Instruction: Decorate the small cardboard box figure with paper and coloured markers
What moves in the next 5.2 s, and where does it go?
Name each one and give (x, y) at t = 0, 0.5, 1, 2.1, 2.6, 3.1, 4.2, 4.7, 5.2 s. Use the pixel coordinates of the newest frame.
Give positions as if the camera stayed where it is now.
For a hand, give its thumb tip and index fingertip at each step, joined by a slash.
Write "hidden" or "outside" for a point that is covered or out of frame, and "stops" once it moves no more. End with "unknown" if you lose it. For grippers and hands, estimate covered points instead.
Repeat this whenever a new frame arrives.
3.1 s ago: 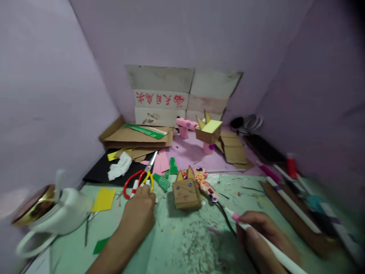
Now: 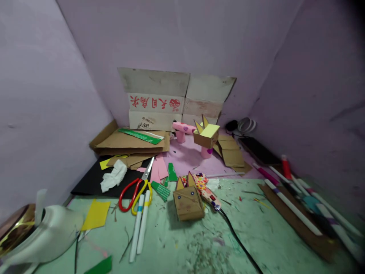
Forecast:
small cardboard cat-face box: (188, 202) (188, 202) (188, 202) (200, 217) stops
white marker with red band: hidden hidden (237, 255) hidden hidden (236, 245) hidden hidden (265, 244)

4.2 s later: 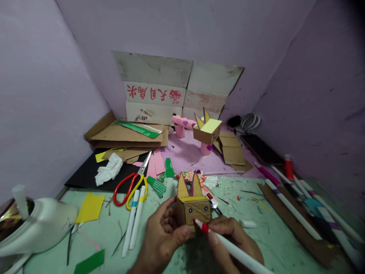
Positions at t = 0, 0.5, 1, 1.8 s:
white marker with red band: hidden hidden (263, 251) (253, 248)

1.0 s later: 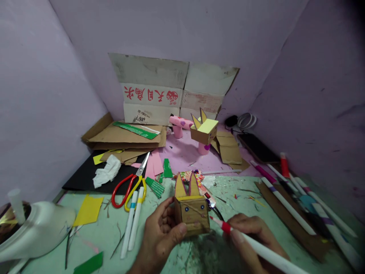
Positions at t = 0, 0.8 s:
white marker with red band: (258, 247) (249, 245)
right hand: (231, 226)/(229, 236) (218, 223)/(217, 231)

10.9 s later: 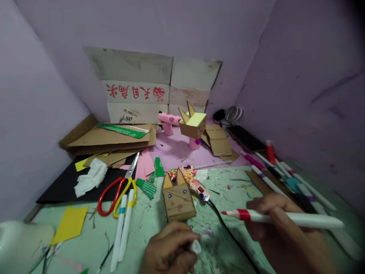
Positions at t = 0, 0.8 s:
white marker with red band: (283, 218) (271, 264)
right hand: (270, 206)/(260, 214) (241, 255)/(242, 272)

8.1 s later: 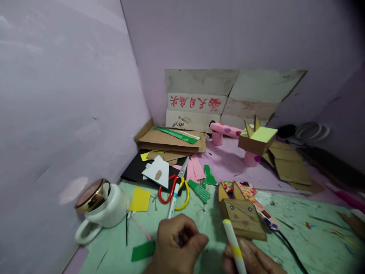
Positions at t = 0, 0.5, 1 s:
left hand: (213, 246)/(206, 241) (220, 267)/outside (205, 215)/(203, 204)

